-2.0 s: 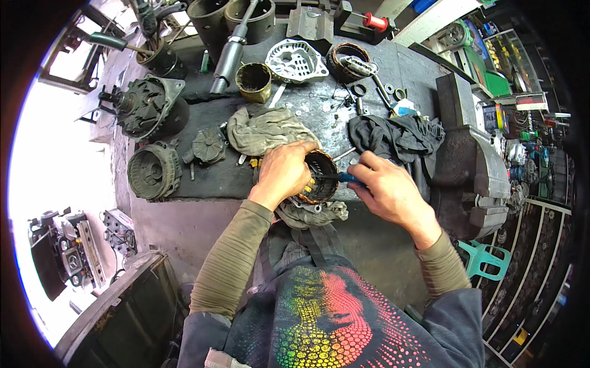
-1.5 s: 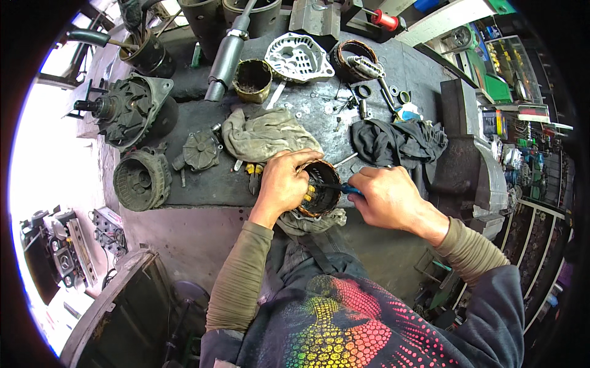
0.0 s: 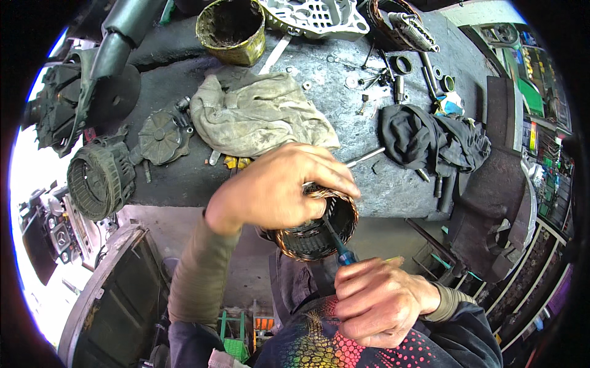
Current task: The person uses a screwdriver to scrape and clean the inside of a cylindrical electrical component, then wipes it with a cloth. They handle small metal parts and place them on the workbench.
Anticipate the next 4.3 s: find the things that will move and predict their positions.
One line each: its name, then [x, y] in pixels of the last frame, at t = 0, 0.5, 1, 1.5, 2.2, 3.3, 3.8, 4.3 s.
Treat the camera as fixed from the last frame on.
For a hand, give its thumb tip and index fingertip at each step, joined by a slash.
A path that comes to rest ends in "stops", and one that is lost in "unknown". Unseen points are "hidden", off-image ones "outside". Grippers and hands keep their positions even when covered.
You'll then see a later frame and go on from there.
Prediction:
alternator housing with copper stator: [313, 224] [301, 220] [304, 222] [308, 219] [309, 224] [311, 225] [312, 219] [311, 219]
blue-handled screwdriver: [343, 253] [331, 260] [338, 268] [342, 276] [333, 261] [336, 261] [341, 276] [338, 269]
left hand: [317, 210]/[347, 184] [284, 240]/[300, 183] [290, 247]/[312, 191] [294, 251]/[317, 197] [293, 245]/[312, 185] [297, 242]/[316, 184] [292, 250]/[317, 193] [294, 249]/[311, 193]
right hand: [348, 341]/[366, 324] [335, 355]/[338, 339] [342, 362]/[351, 345] [342, 355]/[350, 339] [337, 352]/[351, 341] [340, 348]/[353, 333] [357, 355]/[357, 339] [342, 351]/[353, 335]

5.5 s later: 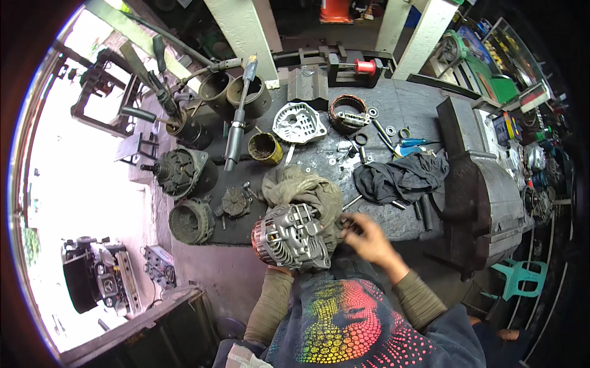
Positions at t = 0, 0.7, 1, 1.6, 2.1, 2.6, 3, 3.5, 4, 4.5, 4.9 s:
alternator housing with copper stator: [290, 236] [241, 239] [266, 240] [339, 225] [311, 223] [317, 222] [324, 221] stops
dark grey cloth: [401, 178] [401, 178] [401, 178] [401, 178] [401, 178] [401, 178] [401, 178] [408, 192] [383, 167] [392, 172] [399, 176]
left hand: [279, 228]/[288, 216] [249, 225]/[266, 211] [271, 221]/[299, 218] [303, 212]/[303, 204] [301, 239]/[289, 201] [317, 252]/[294, 198] [342, 194]/[339, 174] [402, 185]/[403, 177] [386, 156]/[383, 149] [390, 160]/[393, 157] [402, 154]/[402, 146]
right hand: [347, 229]/[346, 215] [318, 225]/[323, 213] [305, 262]/[315, 208] [377, 197]/[355, 205] [311, 198]/[317, 190] [353, 158]/[356, 150] [376, 160]/[382, 147] [416, 195]/[424, 182] [389, 185]/[401, 166] [401, 160]/[403, 155] [399, 198]/[405, 188]

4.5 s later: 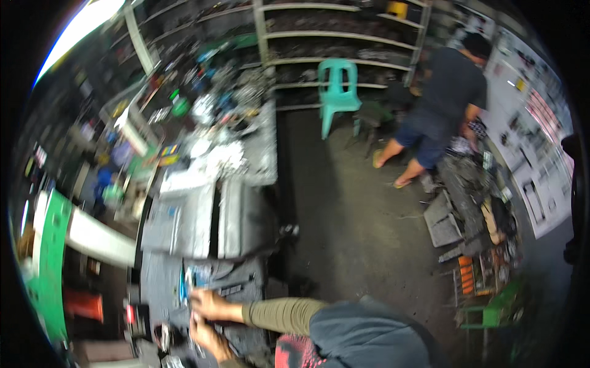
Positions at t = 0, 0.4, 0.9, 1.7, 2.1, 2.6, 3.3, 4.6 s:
dark grey cloth: [207, 307] [207, 305] [207, 307] [213, 307] [220, 295] [219, 322] [219, 322] [222, 308]
small black bushing: hidden hidden hidden [199, 323] [213, 276] [234, 367] hidden outside
left hand: [195, 312]/[195, 306] [184, 311]/[180, 307] [194, 312]/[191, 310] [198, 314]/[196, 315] [215, 304]/[207, 304] outside outside outside
right hand: [193, 305]/[191, 299] [220, 314]/[213, 308] [199, 306]/[195, 303] [218, 289]/[199, 283] [215, 284]/[209, 275] outside/[228, 363] outside/[231, 364] [233, 318]/[224, 315]

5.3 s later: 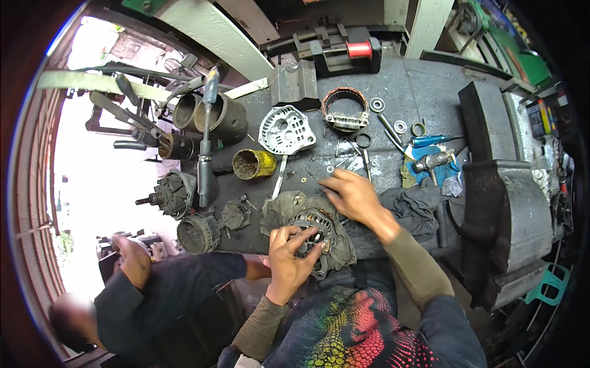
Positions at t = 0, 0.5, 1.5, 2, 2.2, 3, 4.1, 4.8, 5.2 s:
alternator housing with copper stator: [312, 235] [311, 240] [319, 245] [316, 240] [315, 242] [314, 243] stops
dark grey cloth: [408, 212] [408, 212] [408, 212] [408, 212] [408, 212] [408, 212] [408, 212] [408, 212] [403, 201]
right hand: [331, 193]/[325, 183] [321, 182]/[321, 171] [324, 234]/[333, 229] [318, 236]/[325, 229] [321, 238]/[326, 230] [374, 167]/[376, 157] [326, 240]/[326, 230] [360, 225]/[371, 214] [415, 208]/[420, 204]

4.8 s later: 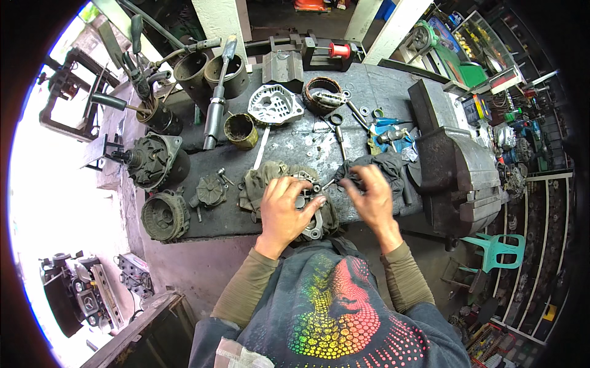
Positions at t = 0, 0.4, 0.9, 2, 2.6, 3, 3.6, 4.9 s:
dark grey cloth: [380, 171] [369, 173] [366, 173] [363, 187] [424, 147] [398, 147] [399, 141] [399, 141]
deep metal socket: hidden hidden hidden hidden [402, 184] [402, 184] [388, 185] [345, 207]
left hand: [318, 198]/[309, 187] [309, 197]/[319, 185] [308, 198]/[313, 187] [313, 195]/[310, 188] [308, 197]/[313, 186] [309, 194]/[304, 188] [308, 198]/[310, 175] [273, 227]/[269, 216]
right hand: [345, 183]/[354, 172] [379, 177]/[383, 173] [369, 182]/[373, 179] [379, 195]/[378, 180] [449, 136]/[455, 118] [413, 138]/[416, 117] [380, 183]/[389, 181] [324, 200]/[326, 187]

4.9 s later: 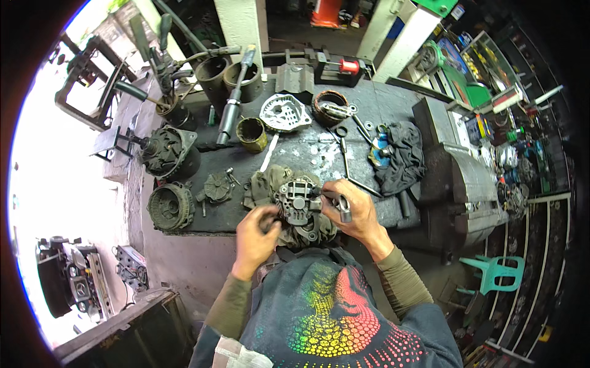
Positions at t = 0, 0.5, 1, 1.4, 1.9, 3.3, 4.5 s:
alternator housing with copper stator: [298, 202] [298, 202] [298, 202] [298, 202] [309, 213] [298, 197] [298, 197]
deep metal socket: [342, 208] [326, 211] [329, 193] [330, 193] [323, 196] [315, 209] [307, 197]
left hand: [273, 228]/[270, 217] [261, 303]/[262, 307] [271, 299]/[273, 303] [273, 302]/[273, 306] [297, 216]/[294, 196] [318, 209]/[324, 191] [312, 206]/[318, 190]
right hand: [324, 203]/[326, 190] [319, 206]/[316, 190] [325, 204]/[322, 192] [322, 202]/[320, 193] [315, 201]/[323, 189] [315, 207]/[316, 193] [310, 210]/[316, 196]

